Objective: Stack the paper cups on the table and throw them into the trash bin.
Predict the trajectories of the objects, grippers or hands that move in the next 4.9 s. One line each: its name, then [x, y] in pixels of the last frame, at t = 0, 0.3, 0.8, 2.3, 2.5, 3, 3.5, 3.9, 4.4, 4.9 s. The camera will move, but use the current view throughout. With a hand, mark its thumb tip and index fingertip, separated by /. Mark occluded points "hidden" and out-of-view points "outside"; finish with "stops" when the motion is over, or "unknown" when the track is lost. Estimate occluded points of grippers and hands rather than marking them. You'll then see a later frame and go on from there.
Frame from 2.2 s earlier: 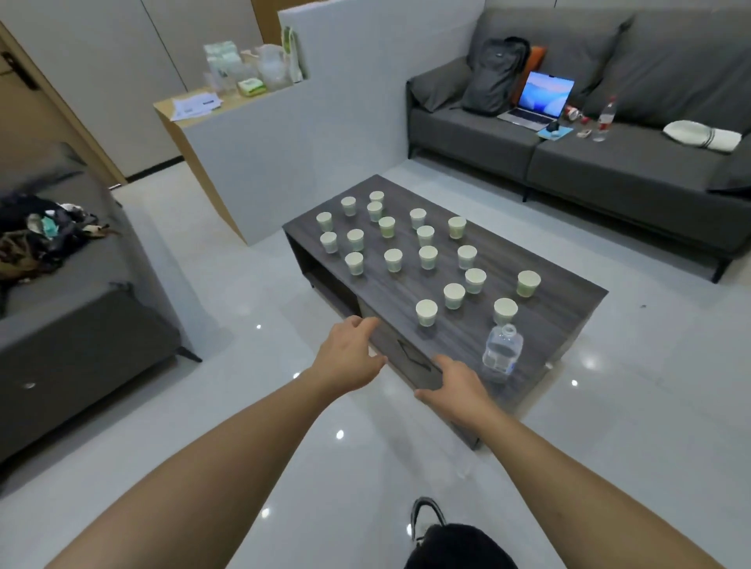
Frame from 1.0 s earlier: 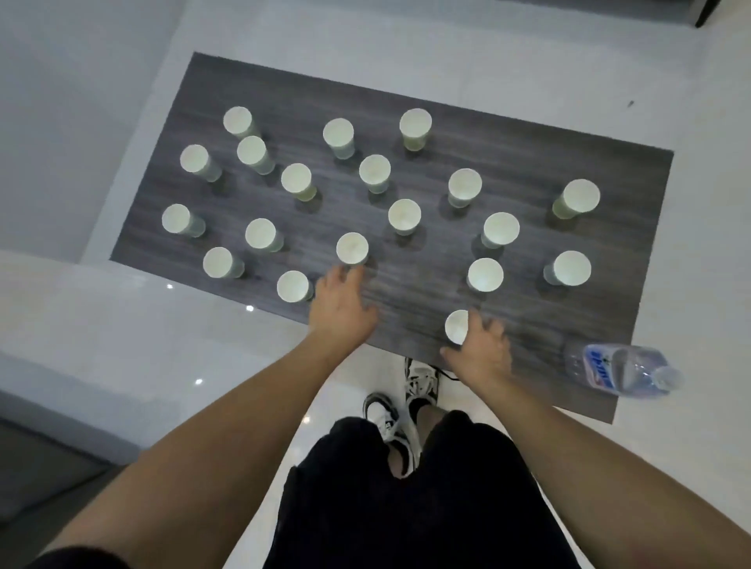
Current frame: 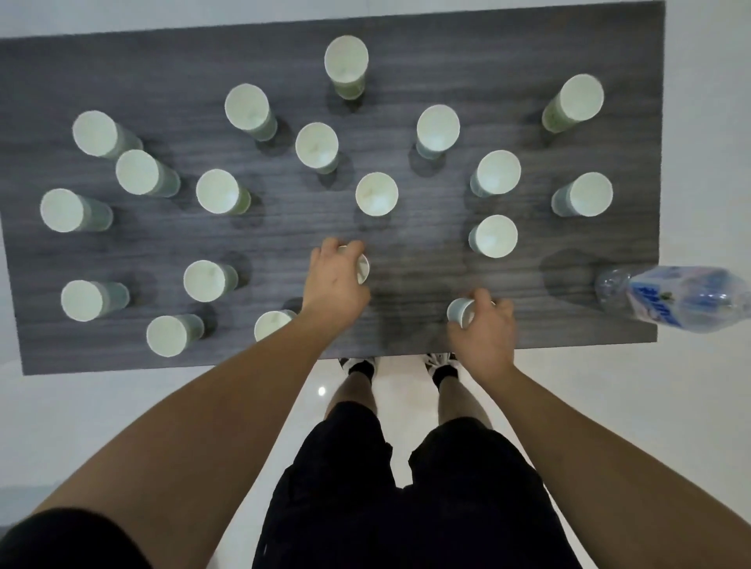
white paper cup: [462, 312] [502, 256] [493, 234] [572, 197] [594, 134] [554, 124] [470, 196] [354, 261] [274, 337] [283, 333]
white paper cup: [356, 267] [380, 193] [386, 185] [497, 168] [506, 113] [448, 133] [388, 194] [249, 273] [186, 294] [196, 273]
white paper cup: [584, 195] [584, 195] [584, 195] [565, 192] hidden hidden hidden hidden hidden hidden
green and white paper cup: [575, 102] [575, 102] [575, 102] [575, 102] [575, 102] [544, 129] hidden hidden hidden hidden
left hand: [359, 286]/[361, 253] [374, 220]/[383, 174] [397, 208]/[393, 156] [501, 188]/[507, 154] [515, 136]/[515, 99] [459, 150]/[455, 110] [397, 210]/[390, 179] [264, 285]/[248, 255] [206, 316]/[184, 284] [217, 285]/[190, 255]
right hand: [455, 325]/[467, 300] [488, 266]/[514, 237] [475, 238]/[507, 207] [558, 199]/[593, 173] [578, 133]/[623, 106] [541, 131]/[565, 90] [461, 208]/[471, 174] [347, 284]/[347, 239] [262, 363]/[258, 319] [274, 355]/[266, 314]

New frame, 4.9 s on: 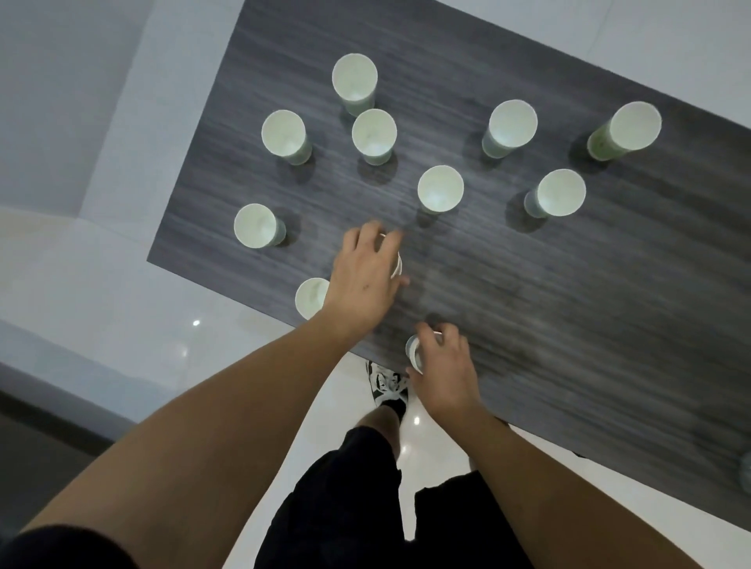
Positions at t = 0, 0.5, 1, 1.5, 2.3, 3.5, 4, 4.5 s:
white paper cup: [422, 351] [436, 336] [337, 310] [307, 299] [345, 147] [444, 188] [434, 193] [445, 179]
white paper cup: [387, 258] [381, 264] [241, 242] [259, 228] [250, 119] [348, 69] [365, 49] [392, 80]
white paper cup: [415, 351] [425, 334] hidden hidden hidden hidden hidden hidden
white paper cup: [312, 298] [312, 298] [312, 298] [312, 298] [340, 139] hidden hidden hidden
white paper cup: [258, 226] [258, 226] [258, 226] [271, 233] [271, 120] hidden hidden hidden
white paper cup: [356, 81] [356, 81] [356, 81] [356, 81] [356, 81] [356, 81] [356, 81] [396, 90]
green and white paper cup: [440, 190] [440, 190] [440, 190] [440, 190] [440, 190] [440, 190] [429, 185] [436, 174]
left hand: [402, 280]/[393, 239] [381, 286]/[385, 249] [250, 269]/[237, 228] [267, 247]/[260, 210] [257, 136]/[240, 94] [351, 92]/[345, 47] [366, 71]/[365, 23] [390, 94]/[400, 57]
right hand: [408, 369]/[418, 325] [424, 356]/[442, 315] [325, 335]/[337, 286] [294, 316]/[304, 279] [320, 152]/[365, 126] [419, 190]/[465, 169] [411, 197]/[457, 174] [426, 181]/[473, 161]

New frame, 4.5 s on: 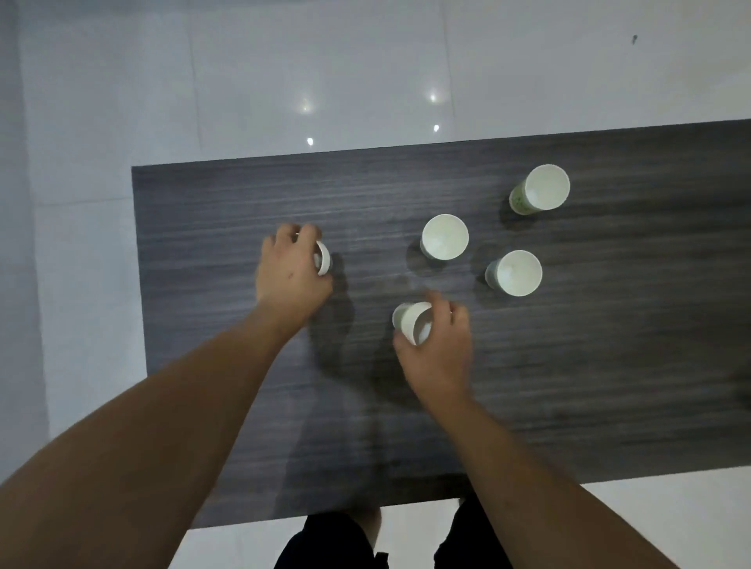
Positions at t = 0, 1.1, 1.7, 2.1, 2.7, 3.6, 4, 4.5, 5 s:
white paper cup: [414, 321] [534, 271] [546, 268] [558, 260] [551, 205] outside hidden hidden hidden
white paper cup: [318, 257] [468, 228] [486, 221] [471, 232] [468, 252] [569, 309] hidden hidden hidden
white paper cup: [444, 237] [444, 237] [464, 232] [453, 237] hidden hidden hidden hidden hidden
white paper cup: [515, 273] [514, 267] [525, 261] [534, 249] hidden hidden hidden hidden hidden
green and white paper cup: [542, 189] [542, 189] [542, 189] [542, 189] [529, 198] [673, 281] hidden hidden hidden
left hand: [323, 269]/[314, 235] [475, 247]/[466, 204] [493, 241]/[486, 202] [470, 251]/[464, 211] [470, 271]/[469, 229] [575, 362]/[573, 256] unknown
right hand: [399, 331]/[430, 292] [509, 282]/[550, 246] [521, 277]/[562, 243] [530, 266]/[576, 233] [533, 222]/[566, 185] outside unknown

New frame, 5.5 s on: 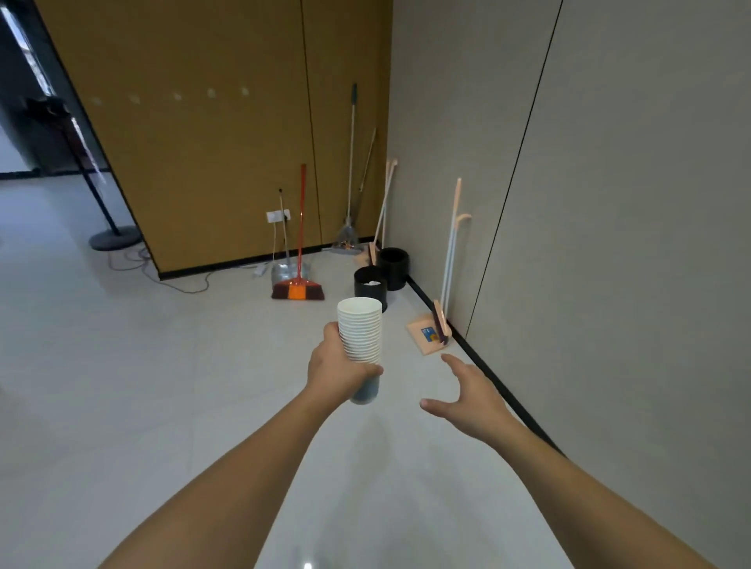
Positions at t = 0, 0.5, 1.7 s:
white paper cup: [361, 337] [351, 238] [358, 193]
left hand: [383, 368]/[346, 329] [367, 254]/[342, 233] [365, 201]/[353, 193]
right hand: [418, 399]/[444, 352] [396, 279]/[408, 258] [384, 220]/[391, 212]

